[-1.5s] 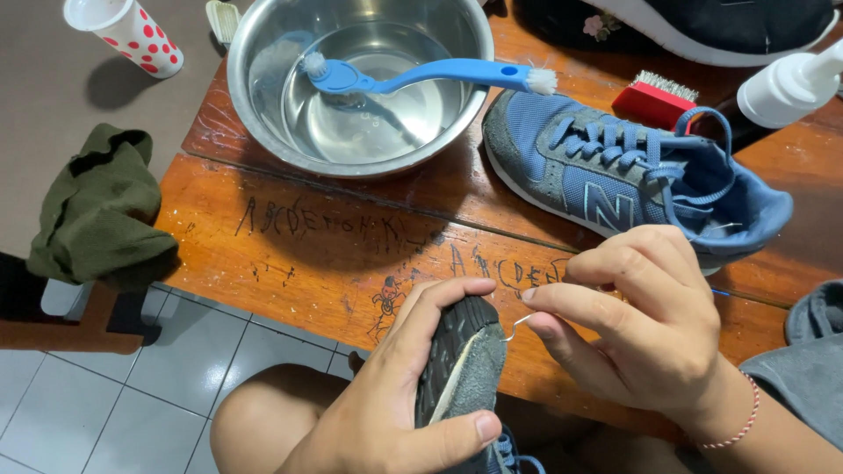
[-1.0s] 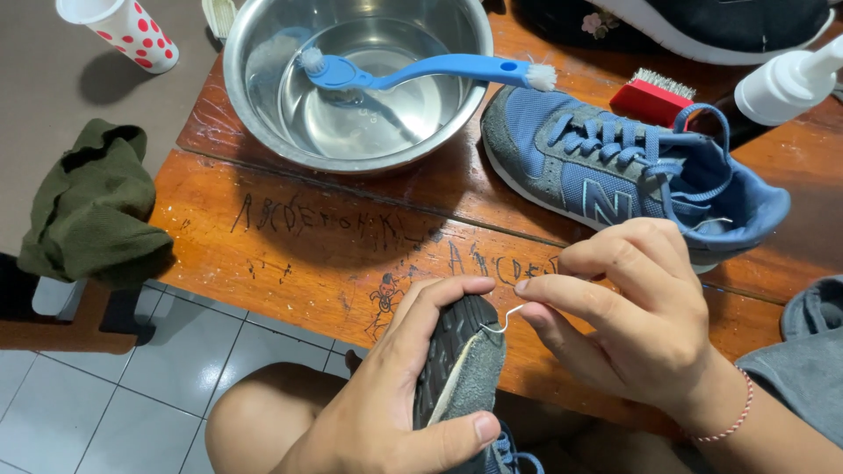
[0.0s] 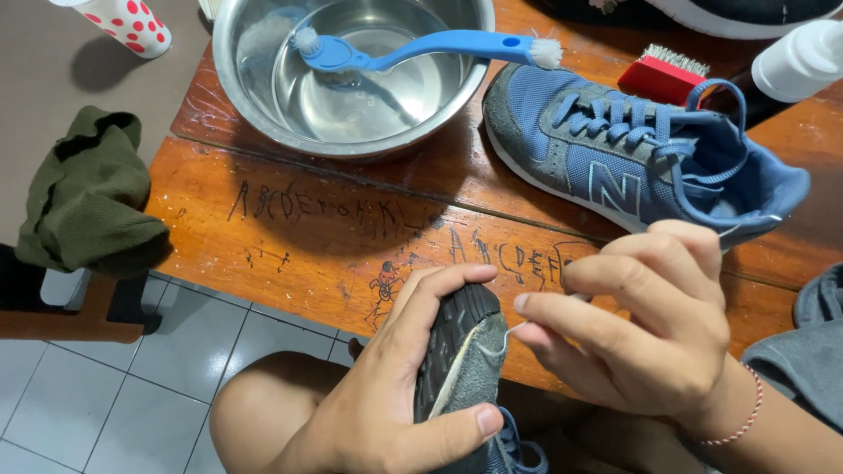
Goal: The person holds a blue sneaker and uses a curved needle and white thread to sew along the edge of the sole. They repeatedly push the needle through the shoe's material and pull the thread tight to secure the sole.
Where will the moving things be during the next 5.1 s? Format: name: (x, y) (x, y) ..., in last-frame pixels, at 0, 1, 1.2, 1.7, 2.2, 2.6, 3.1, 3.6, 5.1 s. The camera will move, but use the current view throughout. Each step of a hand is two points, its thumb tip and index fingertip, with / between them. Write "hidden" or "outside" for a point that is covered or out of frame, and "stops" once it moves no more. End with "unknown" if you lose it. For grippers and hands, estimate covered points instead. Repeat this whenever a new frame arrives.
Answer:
left hand: (493, 417)/(491, 269) (489, 421)/(489, 271) (485, 427)/(493, 277) (484, 431)/(487, 281) (480, 428)/(484, 282) (480, 428)/(486, 280) (482, 435)/(486, 287) (477, 430)/(485, 285) (482, 437)/(488, 288)
right hand: (522, 329)/(525, 304) (530, 340)/(519, 305) (533, 315)/(529, 282) (529, 313)/(540, 293) (530, 338)/(536, 311) (529, 338)/(532, 306) (529, 349)/(537, 324) (532, 325)/(542, 305) (530, 337)/(542, 321)

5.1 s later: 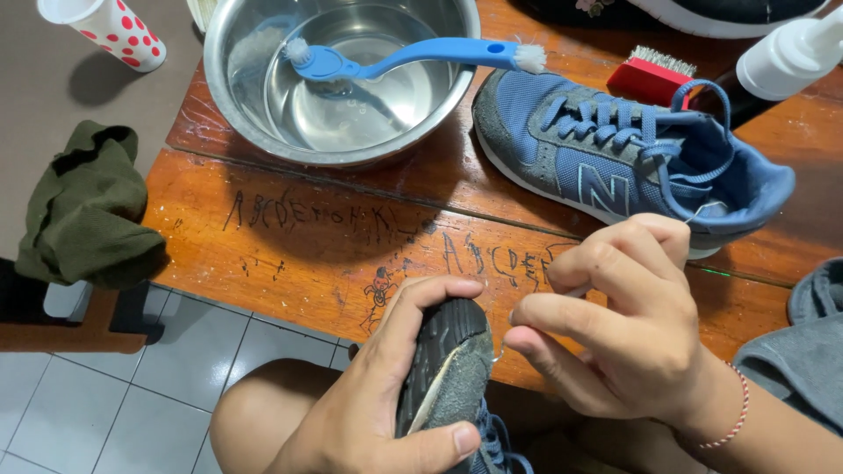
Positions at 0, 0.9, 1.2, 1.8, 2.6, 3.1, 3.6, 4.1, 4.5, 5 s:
blue sneaker with grey toe and black sole: (448, 390) (449, 390) (445, 390) (435, 401) (433, 401) (438, 399) (436, 400) (440, 405) (440, 403) (445, 410)
left hand: (469, 435)/(475, 288) (470, 434)/(477, 289) (466, 437)/(473, 289) (407, 451)/(481, 324) (410, 450)/(482, 323) (422, 454)/(484, 317) (418, 450)/(484, 314) (426, 456)/(488, 318) (426, 454)/(488, 318) (436, 460)/(492, 322)
right hand: (515, 336)/(529, 320) (518, 326)/(528, 309) (516, 330)/(524, 315) (519, 342)/(533, 311) (505, 354)/(507, 325) (505, 350)/(512, 320) (506, 346)/(513, 321) (522, 349)/(531, 322) (512, 347)/(519, 327) (522, 358)/(528, 328)

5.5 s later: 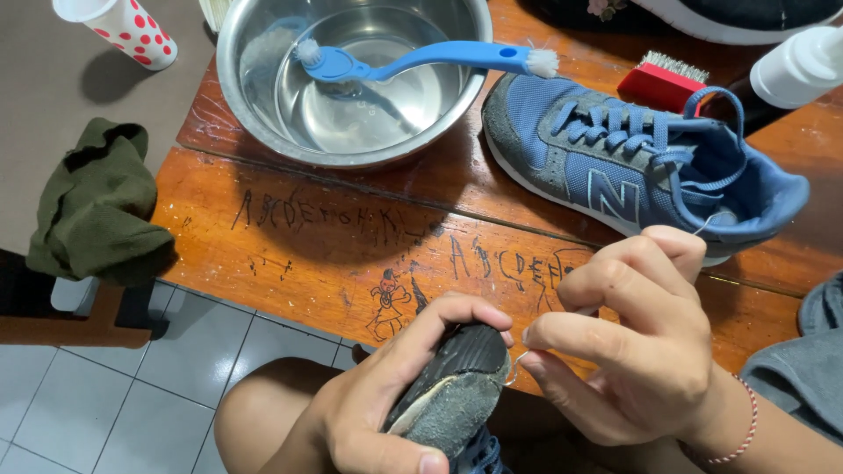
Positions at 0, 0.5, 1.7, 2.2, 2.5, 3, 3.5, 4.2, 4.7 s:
left hand: (437, 467)/(498, 325) (449, 473)/(509, 332) (442, 459)/(495, 315) (442, 460)/(493, 315) (442, 467)/(497, 320) (444, 463)/(494, 319) outside/(504, 327) stops
right hand: (529, 351)/(540, 340) (538, 369)/(536, 345) (522, 344)/(529, 330) (513, 334)/(524, 327) (525, 357)/(536, 345) (522, 345)/(528, 334) (530, 360)/(538, 345) (527, 360)/(535, 350) (528, 368)/(540, 352)

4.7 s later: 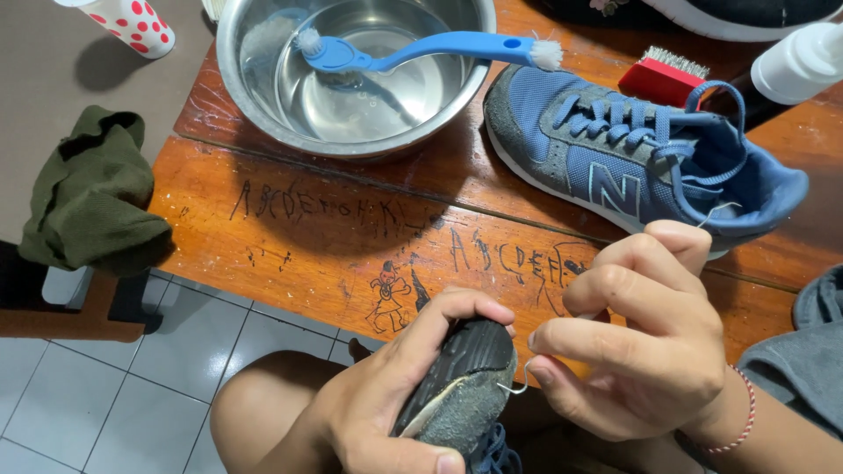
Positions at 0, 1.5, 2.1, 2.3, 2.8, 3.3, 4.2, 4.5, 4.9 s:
blue sneaker with grey toe and black sole: (458, 411) (458, 410) (452, 402) (454, 404) (451, 402) (415, 410) (337, 428) (353, 417) (354, 427)
curved metal needle tool with white handle: (606, 303) (598, 299) (602, 297) (605, 294) (608, 294) (610, 260) (536, 299) (554, 301) (552, 301)
left hand: (451, 465)/(504, 320) (451, 465)/(505, 320) (438, 455)/(502, 315) (442, 456)/(504, 318) (434, 452)/(502, 314) (391, 430)/(491, 305) (322, 401)/(443, 324) (334, 401)/(447, 324) (339, 410)/(449, 328)
right hand: (532, 360)/(544, 344) (532, 348)/(519, 334) (587, 313)/(511, 348) (566, 323)/(510, 342) (585, 308)/(516, 342) (584, 275)/(572, 279) (482, 391)/(488, 332) (470, 392)/(476, 346) (460, 377)/(468, 338)

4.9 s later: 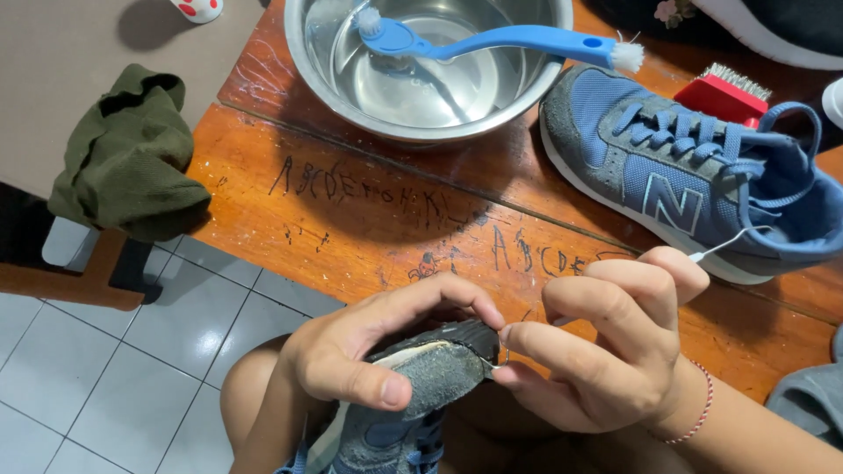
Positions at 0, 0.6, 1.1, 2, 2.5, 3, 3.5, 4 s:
right hand: (506, 373)/(512, 335) (499, 373)/(500, 341) (502, 374)/(503, 346) (499, 378)/(505, 341) (498, 380)/(501, 349) (491, 383)/(501, 363) (492, 370)/(489, 346) (487, 371)/(494, 346)

